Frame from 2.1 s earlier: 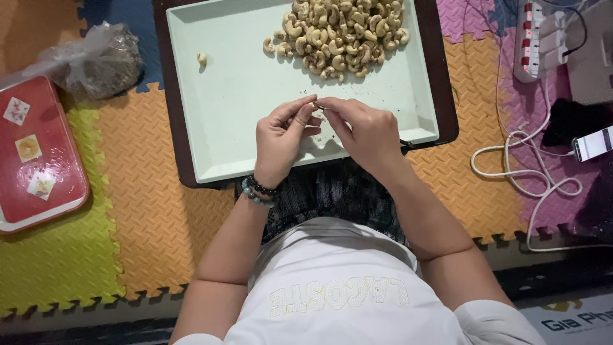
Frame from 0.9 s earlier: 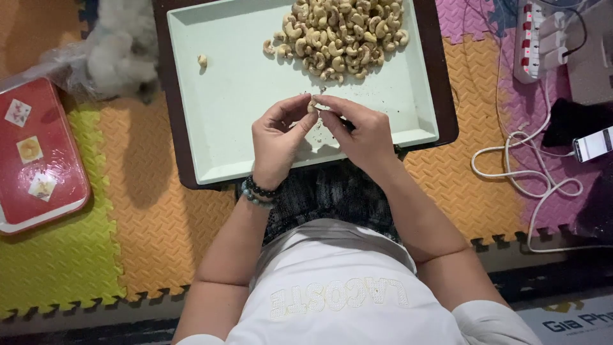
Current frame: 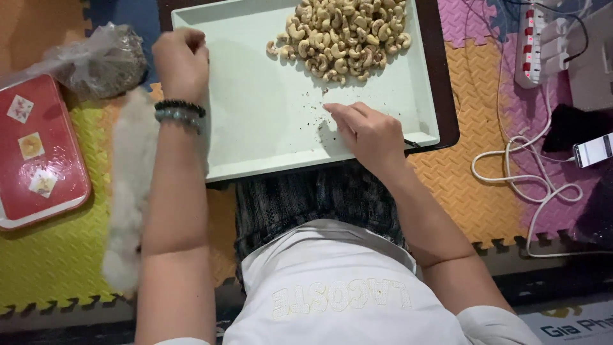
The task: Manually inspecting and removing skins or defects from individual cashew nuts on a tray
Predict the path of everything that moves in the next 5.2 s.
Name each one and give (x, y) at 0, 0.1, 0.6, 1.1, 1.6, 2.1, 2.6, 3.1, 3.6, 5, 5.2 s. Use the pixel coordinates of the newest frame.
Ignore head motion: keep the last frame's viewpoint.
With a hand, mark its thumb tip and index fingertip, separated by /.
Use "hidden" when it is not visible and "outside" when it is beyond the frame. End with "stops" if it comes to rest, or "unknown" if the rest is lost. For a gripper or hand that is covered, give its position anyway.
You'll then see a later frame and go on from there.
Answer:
small black-handled peeling knife: (364, 127) (365, 127) (362, 122) (353, 124) stops
cashew nut: (243, 70) (235, 65) (197, 45) stops
cashew nut: (271, 47) (271, 47) (285, 58) (319, 103) (317, 108) (315, 110) (315, 108) (314, 104) (315, 105) (312, 111) (312, 112)
left hand: (199, 50)/(201, 39) (209, 48)/(206, 28) (286, 68)/(287, 54) (312, 108)/(313, 101) (315, 115)/(313, 99) (311, 115)/(312, 104) (314, 114)/(313, 101) (313, 112)/(310, 95) (317, 115)/(312, 99) (305, 106)/(313, 104) (304, 107)/(314, 108)
right hand: (340, 117)/(329, 104) (338, 119)/(328, 107) (338, 119)/(329, 99) (333, 110)/(322, 95) (326, 116)/(320, 97) (324, 115)/(317, 104) (331, 112)/(315, 105) (327, 113)/(318, 101) (329, 112)/(317, 102) (326, 115)/(318, 106) (327, 118)/(319, 112)

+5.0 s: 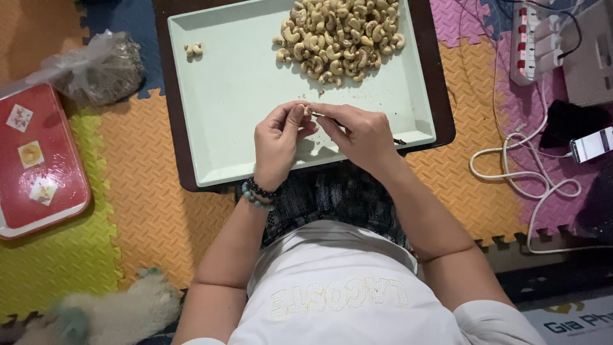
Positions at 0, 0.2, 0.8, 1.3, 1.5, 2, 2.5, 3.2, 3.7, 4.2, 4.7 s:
right hand: (320, 115)/(311, 106) (321, 118)/(313, 111) (328, 112)/(317, 102) (322, 118)/(312, 108) (322, 118)/(315, 112) (324, 116)/(315, 109) (327, 112)/(316, 100) (325, 116)/(315, 108) (332, 114)/(323, 107) (320, 116)/(311, 102) (318, 115)/(309, 101)

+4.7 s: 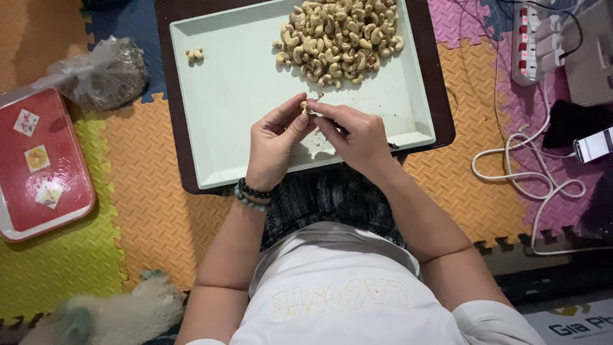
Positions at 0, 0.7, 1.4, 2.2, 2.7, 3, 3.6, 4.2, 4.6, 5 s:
small black-handled peeling knife: (344, 127) (348, 122) (346, 121) (358, 121) (364, 123) (364, 123) (349, 123) (347, 126) (353, 125) (345, 128)
cashew nut: (305, 107) (306, 108) (310, 113) (288, 96) (214, 25) stops
cashew nut: (282, 58) (282, 58) (282, 58) (282, 58) (282, 58) (276, 55) (310, 109) (308, 112) (309, 115) (306, 109)
left hand: (307, 116)/(303, 95) (307, 116)/(305, 96) (310, 118)/(309, 97) (279, 111)/(285, 85) (271, 61)/(276, 49) (274, 63)/(278, 49) (313, 119)/(308, 102) (309, 119)/(308, 101) (308, 119)/(310, 103) (306, 117)/(304, 99)
right hand: (317, 117)/(308, 103) (324, 107)/(316, 100) (321, 109)/(313, 104) (335, 105)/(329, 102) (342, 111)/(334, 101) (342, 112)/(334, 102) (327, 111)/(319, 100) (318, 121)/(312, 105) stops

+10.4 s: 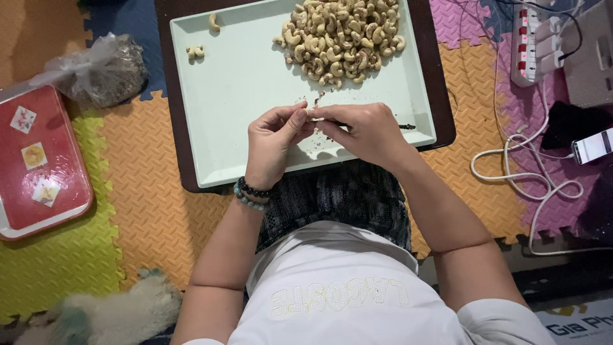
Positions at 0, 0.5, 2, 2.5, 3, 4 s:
small black-handled peeling knife: (351, 124) (350, 122) (350, 124) (350, 121) (365, 124) (347, 120)
cashew nut: (307, 115) (308, 114) (306, 116) (307, 115) (277, 89) (212, 32)
left hand: (303, 111)/(304, 104) (305, 109)/(307, 110) (300, 106)/(307, 109) (298, 104)/(307, 109) (212, 45)/(210, 43) (312, 112)/(305, 93)
right hand: (322, 122)/(314, 114) (320, 121)/(314, 115) (319, 118)/(312, 113) (321, 113)/(312, 106) (336, 117)/(328, 108) (325, 110)/(315, 91)

